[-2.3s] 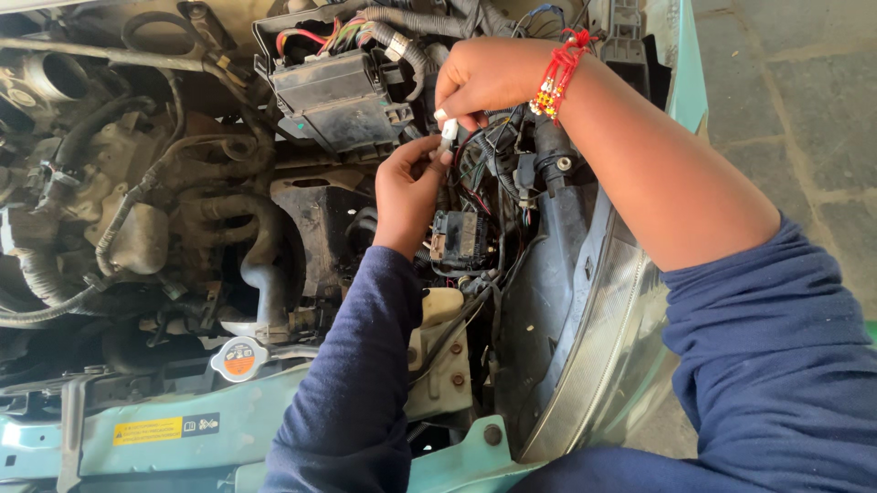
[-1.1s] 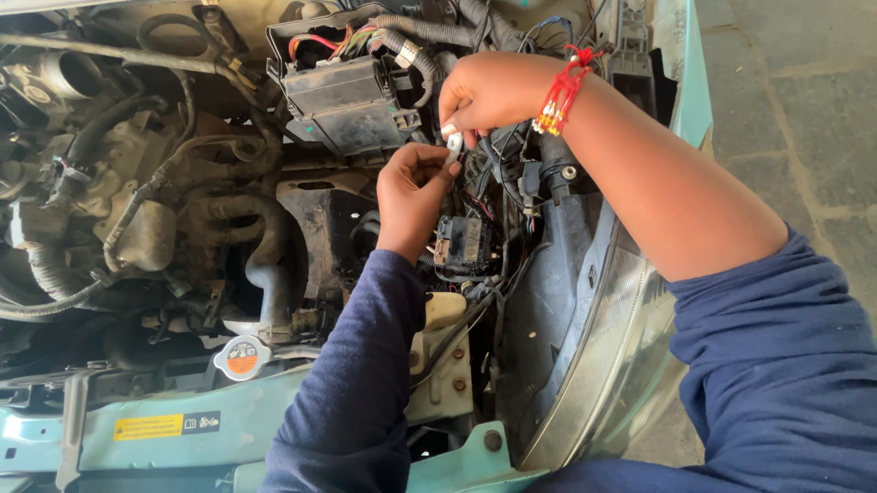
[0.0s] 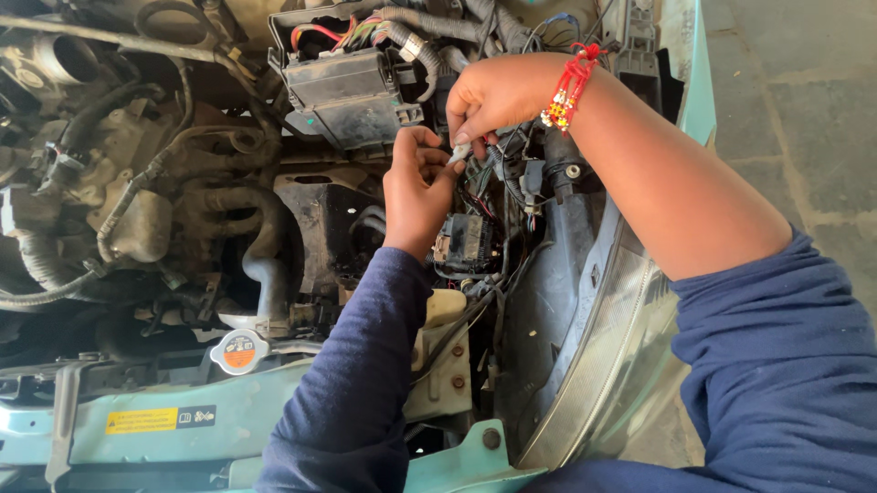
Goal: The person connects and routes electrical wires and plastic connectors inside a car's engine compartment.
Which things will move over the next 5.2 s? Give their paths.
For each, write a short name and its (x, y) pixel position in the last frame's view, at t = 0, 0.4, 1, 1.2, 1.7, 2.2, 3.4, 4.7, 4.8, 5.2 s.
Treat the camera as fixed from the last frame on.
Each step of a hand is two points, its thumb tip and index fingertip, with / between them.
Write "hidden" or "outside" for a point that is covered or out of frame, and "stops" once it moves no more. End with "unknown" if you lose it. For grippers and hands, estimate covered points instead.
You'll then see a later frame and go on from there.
white plastic connector with red wire: (463, 149) (457, 153) (460, 152) (468, 144) (464, 147) hidden (469, 136) (431, 138) stops
translucent grey connector plug with wires: (454, 160) (449, 161) (452, 161) (458, 156) hidden hidden (464, 152) (430, 155) stops
left hand: (458, 164)/(433, 143) (456, 161)/(436, 143) (461, 161)/(442, 141) (467, 161)/(446, 140) (468, 165)/(449, 139) (466, 172)/(474, 151) (458, 181)/(456, 175) (366, 267)/(357, 237) (250, 237)/(209, 223) (290, 250)/(260, 244)
right hand: (461, 142)/(464, 148) (455, 146)/(461, 150) (458, 143)/(456, 142) (468, 137)/(460, 136) (454, 139)/(461, 139) (455, 146)/(461, 147) (456, 124)/(467, 124) (471, 121)/(446, 84) (473, 118)/(447, 80) (477, 123)/(453, 83)

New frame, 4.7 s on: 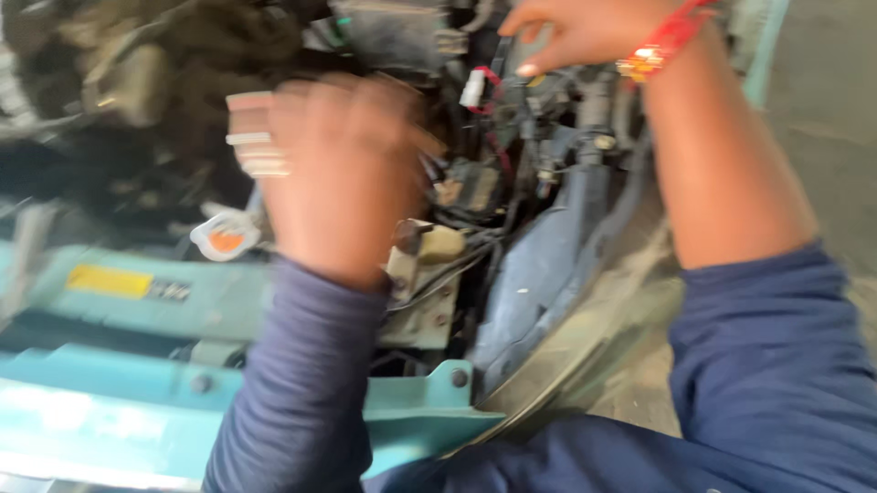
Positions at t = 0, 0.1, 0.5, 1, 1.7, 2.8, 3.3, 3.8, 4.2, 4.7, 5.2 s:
white plastic connector with red wire: (474, 85) (474, 85) (474, 85) (474, 85) (474, 85) (518, 98) (506, 94) (507, 75) (509, 89) (514, 98) (521, 96)
translucent grey connector plug with wires: (469, 101) (469, 101) (469, 101) (469, 101) (469, 101) hidden (500, 112) (501, 110) (501, 108) (510, 114) (515, 108)
left hand: (389, 190)/(391, 153) (271, 124)/(232, 94) (299, 163)/(267, 151) (296, 183)/(267, 136) (303, 179)/(269, 152) (486, 99)/(497, 102) (504, 115)/(508, 105) (504, 108)/(504, 91) (507, 120)/(507, 102) (512, 123)/(508, 108) (517, 114)/(521, 102)

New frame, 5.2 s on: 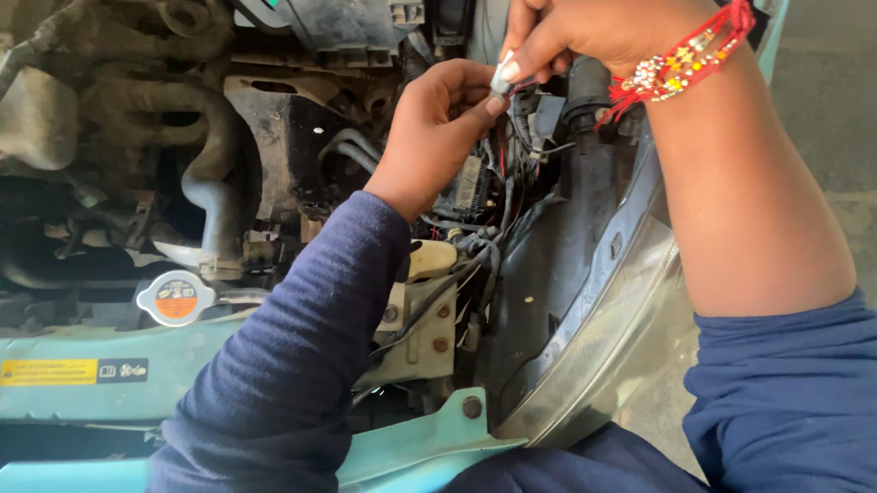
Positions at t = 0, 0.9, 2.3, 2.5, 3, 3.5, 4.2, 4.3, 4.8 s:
white plastic connector with red wire: (503, 79) (508, 72) (499, 68) (497, 70) (496, 72) (495, 76) (483, 83) stops
left hand: (501, 102)/(503, 85) (501, 102)/(511, 76) (501, 94)/(506, 73) (498, 94)/(503, 73) (498, 90)/(503, 71) (497, 94)/(500, 77) (486, 87)/(488, 67) (485, 87)/(488, 66) (486, 90)/(486, 73)
right hand: (512, 61)/(515, 50) (524, 60)/(528, 54) (522, 53)/(524, 48) (520, 55)/(520, 49) (519, 63)/(518, 53) (502, 60)/(517, 53) (496, 69)/(514, 66) stops

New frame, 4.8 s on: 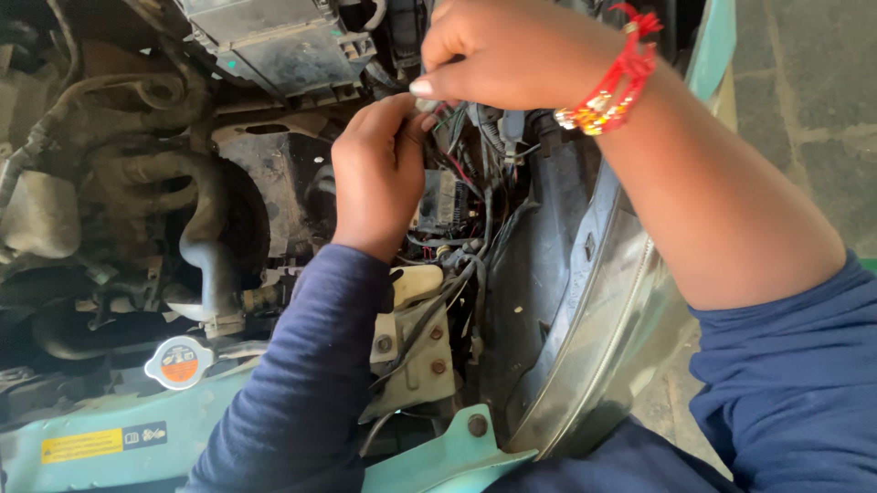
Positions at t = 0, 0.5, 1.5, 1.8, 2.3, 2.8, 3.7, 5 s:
white plastic connector with red wire: (426, 101) (444, 28) (421, 78) (421, 77) (443, 85) (440, 98) (433, 115) (431, 107)
translucent grey connector plug with wires: hidden (417, 105) (417, 110) (411, 111) (427, 113) (423, 115) (409, 121) (420, 118)
left hand: (422, 116)/(418, 100) (413, 116)/(406, 104) (423, 120)/(410, 93) (427, 126)/(408, 84) (429, 126)/(407, 80) (431, 127)/(418, 94) (409, 130)/(422, 104) (422, 125)/(427, 96)
right hand: (424, 96)/(443, 91) (454, 9)/(471, 37) (438, 78)/(439, 83) (438, 74)/(434, 76) (457, 79)/(456, 82) (455, 95)/(457, 96) (447, 125)/(448, 111) (443, 112)/(451, 103)

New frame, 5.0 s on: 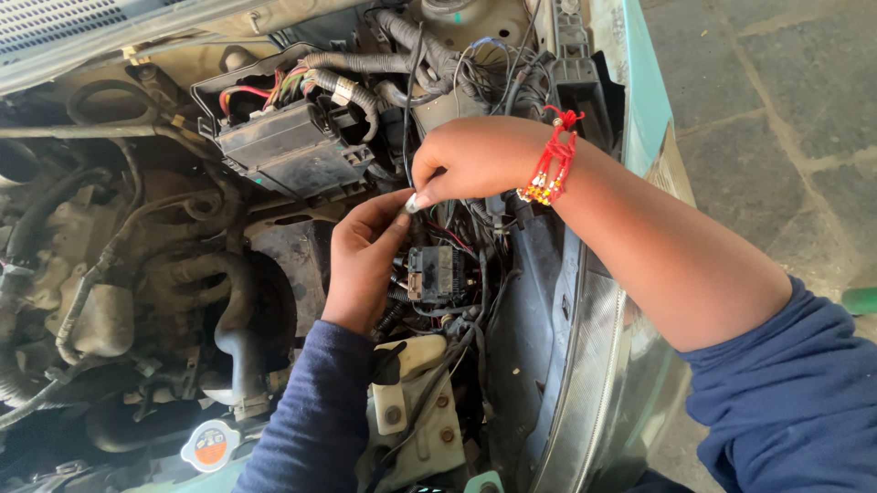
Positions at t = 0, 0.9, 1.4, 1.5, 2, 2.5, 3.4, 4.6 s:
white plastic connector with red wire: (414, 203) (390, 188) (380, 196) (377, 197) (383, 200) (384, 197) (388, 195) hidden
left hand: (408, 217)/(411, 193) (389, 207)/(390, 188) (385, 207)/(385, 196) (383, 206)/(383, 196) (384, 205)/(382, 198) (369, 200)/(380, 192) (375, 191)/(394, 186) (427, 222)/(427, 216)
right hand: (422, 207)/(431, 196) (415, 229)/(389, 178) (404, 225)/(370, 192) (409, 228)/(363, 189) (411, 218)/(373, 191) (401, 214)/(375, 191) (401, 213)/(384, 187) (436, 199)/(395, 182)

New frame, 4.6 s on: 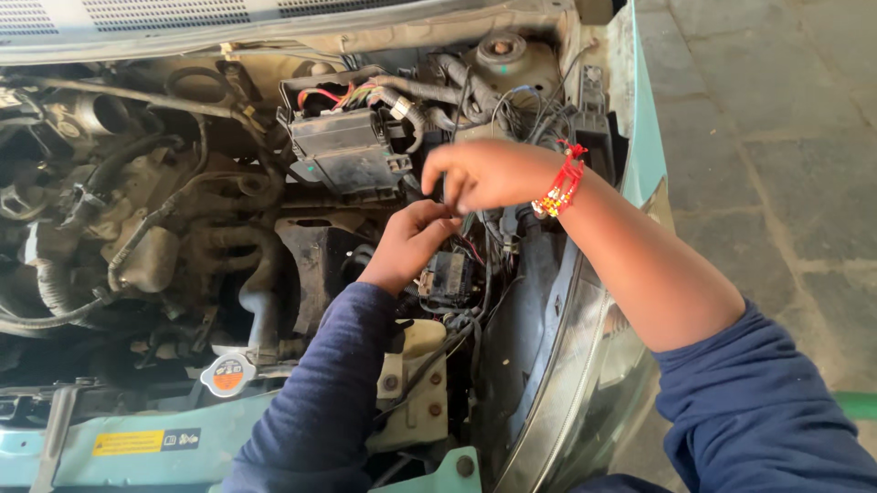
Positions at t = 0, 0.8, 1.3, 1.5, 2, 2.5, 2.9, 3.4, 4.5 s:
right hand: (466, 204)/(435, 185) (527, 108)/(525, 82) (549, 96)/(524, 90) (532, 106)/(524, 90) (530, 109)/(524, 90) (526, 109)/(523, 88) stops

